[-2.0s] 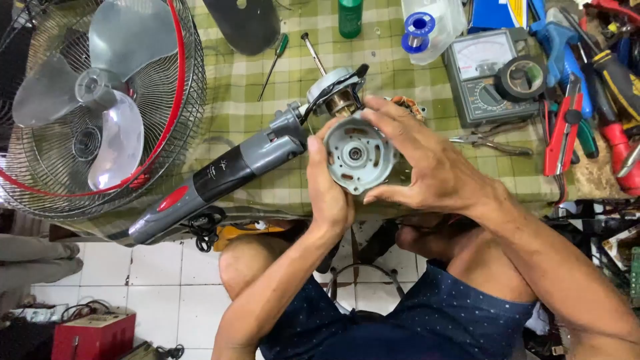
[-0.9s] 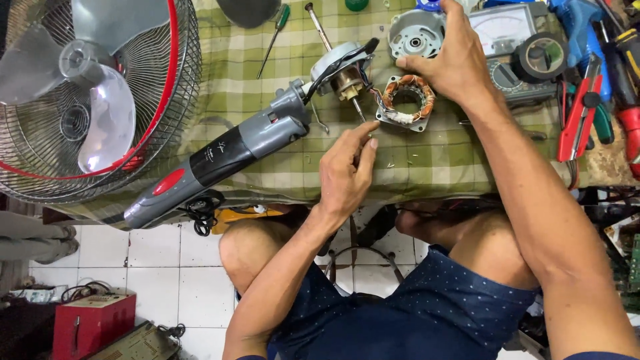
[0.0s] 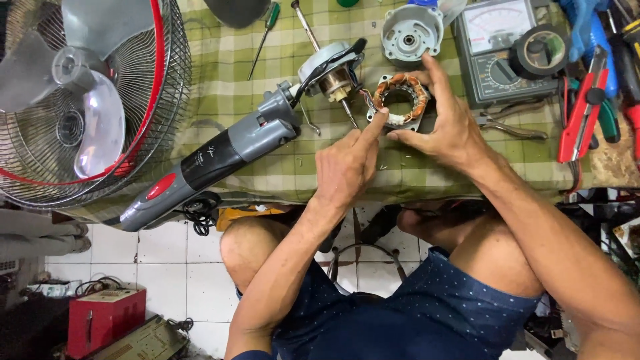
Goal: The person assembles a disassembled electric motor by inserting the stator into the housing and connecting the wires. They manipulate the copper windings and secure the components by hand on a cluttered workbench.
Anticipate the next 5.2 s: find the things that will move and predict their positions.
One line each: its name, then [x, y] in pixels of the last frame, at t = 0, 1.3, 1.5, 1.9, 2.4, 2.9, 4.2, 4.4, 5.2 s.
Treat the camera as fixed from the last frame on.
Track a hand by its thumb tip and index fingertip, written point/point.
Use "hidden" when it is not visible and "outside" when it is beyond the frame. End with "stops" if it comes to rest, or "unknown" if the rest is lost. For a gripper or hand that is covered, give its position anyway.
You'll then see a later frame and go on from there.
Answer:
left hand: [371, 135]/[383, 111] [369, 134]/[382, 107] [375, 133]/[382, 109] [375, 136]/[385, 110] [377, 132]/[383, 110] [365, 134]/[366, 111] [351, 134]/[354, 107] [300, 117]/[299, 95] [348, 148]/[344, 146]
right hand: [388, 138]/[428, 55] [389, 140]/[423, 62] [389, 141]/[423, 63] [392, 147]/[426, 64] [393, 145]/[427, 65] [390, 147]/[428, 65] [397, 138]/[424, 69] [397, 147]/[429, 67] [393, 138]/[430, 67]

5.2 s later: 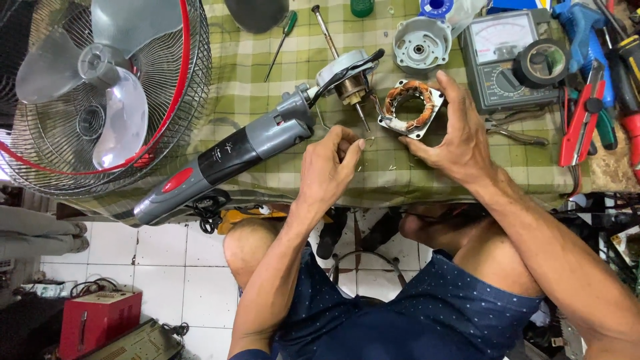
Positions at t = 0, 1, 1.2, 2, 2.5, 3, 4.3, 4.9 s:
stator with copper windings: [410, 108] [409, 113] [410, 112] [407, 113] [409, 116] [409, 118] [405, 112] [381, 124]
fan motor housing with rotor and grey stand: [345, 75] [345, 75] [345, 75] [345, 75] [345, 75] [345, 75] [337, 61] [331, 67]
left hand: [361, 146]/[357, 144] [359, 149]/[357, 148] [381, 160]/[378, 155] [397, 161]/[386, 138] [399, 165]/[384, 136] [392, 162]/[381, 134] [346, 37]/[338, 67] [332, 33]/[302, 65]
right hand: [403, 137]/[442, 71] [397, 140]/[436, 74] [398, 141]/[438, 74] [396, 153]/[426, 84] [416, 151]/[420, 86] [407, 161]/[415, 84] [388, 150]/[423, 75] [360, 152]/[405, 84]

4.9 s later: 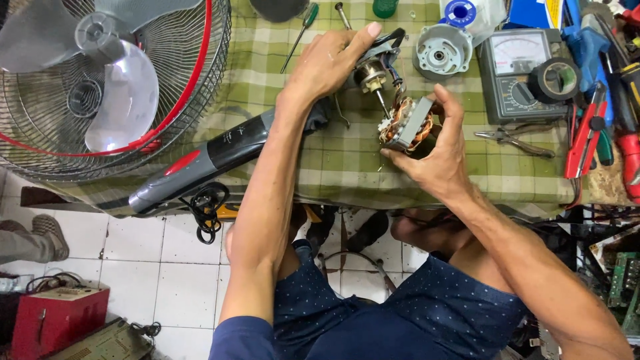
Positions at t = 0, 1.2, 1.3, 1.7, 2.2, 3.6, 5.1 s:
stator with copper windings: [410, 126] [401, 118] [401, 117] [398, 117] [400, 116] [409, 152] [400, 111]
fan motor housing with rotor and grey stand: [365, 63] [363, 60] [364, 60] [366, 56] [367, 51] [368, 48] [361, 53]
left hand: [377, 28]/[337, 58] [373, 32]/[355, 29] [369, 33]/[353, 29] [362, 66]/[333, 27] [376, 58]/[370, 13] [366, 45]/[363, 42] [363, 38]/[355, 54]
right hand: [384, 152]/[441, 87] [370, 141]/[430, 85] [370, 141]/[430, 84] [372, 141]/[429, 81] [377, 142]/[430, 80] [445, 136]/[424, 135] [370, 136]/[440, 75]

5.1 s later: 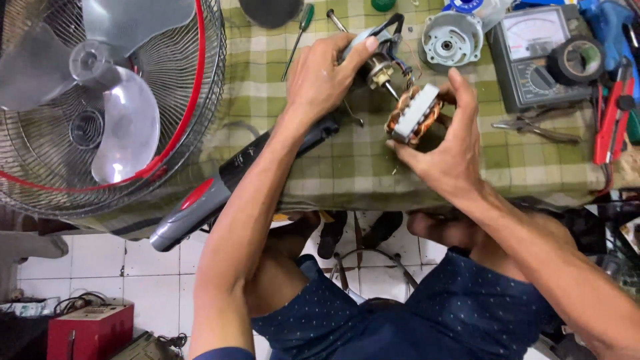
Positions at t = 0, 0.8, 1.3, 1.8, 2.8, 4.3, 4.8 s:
stator with copper windings: [416, 113] [407, 102] [404, 111] stops
fan motor housing with rotor and grey stand: [370, 56] [369, 54] [382, 57] [375, 55] [377, 55] [383, 56] [375, 57]
left hand: [373, 41]/[363, 56] [359, 27]/[358, 55] [369, 79]/[355, 54] [367, 61]/[358, 42] [369, 62]/[357, 45] [367, 63]/[357, 45] [364, 57]/[353, 43]
right hand: [385, 141]/[459, 73] [382, 118]/[455, 73] [381, 121]/[446, 77] [377, 130]/[453, 71] [412, 36]/[400, 32] [457, 87]/[473, 53] [376, 133]/[440, 86]

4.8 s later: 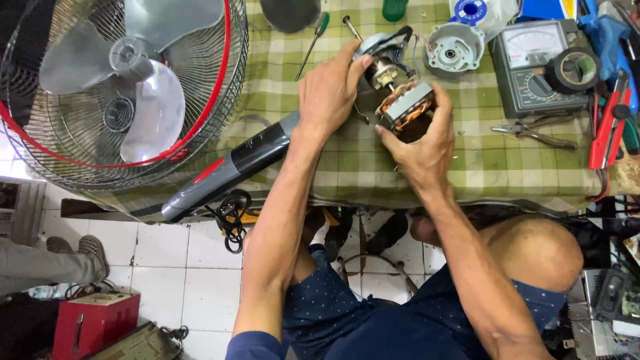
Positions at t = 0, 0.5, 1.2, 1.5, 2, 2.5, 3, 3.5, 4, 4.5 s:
stator with copper windings: [406, 106] [406, 91] [399, 79] [401, 78] [397, 81] [391, 83] [393, 85] [389, 83] [399, 84] [397, 111]
fan motor housing with rotor and grey stand: [378, 58] [377, 68] [382, 59] [385, 54] [381, 53] [381, 48] [385, 48] [391, 44] [386, 48] [395, 72]
left hand: [368, 58]/[360, 46] [365, 55]/[359, 51] [379, 87]/[365, 51] [400, 107]/[383, 50] [398, 117]/[370, 49] [395, 116]/[369, 50] [398, 109]/[379, 57] [393, 99]/[379, 52] [407, 104]/[387, 56] [402, 131]/[388, 79]
right hand: [377, 127]/[435, 85] [379, 108]/[443, 69] [372, 91]/[436, 61] [371, 89]/[439, 54] [369, 94]/[434, 61] [392, 100]/[428, 64] [445, 82]/[458, 35] [418, 41]/[402, 26] [401, 50]/[393, 52] [410, 83]/[402, 80]

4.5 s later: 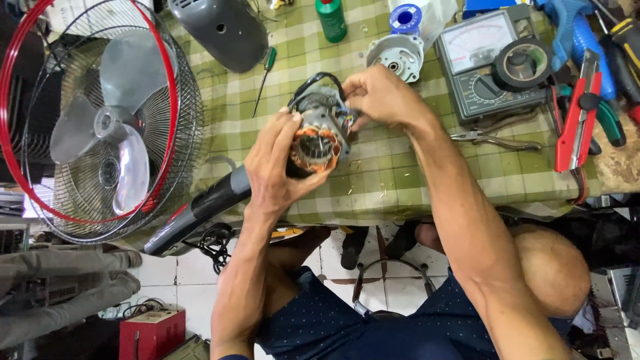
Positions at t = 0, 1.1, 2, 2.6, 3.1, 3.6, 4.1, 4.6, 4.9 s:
left hand: [331, 162]/[298, 120] [334, 168]/[305, 131] [332, 167]/[301, 129] [331, 165]/[299, 129] [333, 162]/[300, 126] [335, 164]/[301, 128] [335, 161]/[300, 128] [336, 165]/[303, 127] [337, 159]/[305, 125]
right hand: [345, 108]/[339, 106] [353, 84]/[354, 90] [349, 100]/[347, 97] [345, 104]/[341, 98] [347, 95]/[350, 98] [347, 100]/[344, 99] [350, 101]/[349, 103] [346, 102]/[350, 102] [346, 95]/[351, 102]

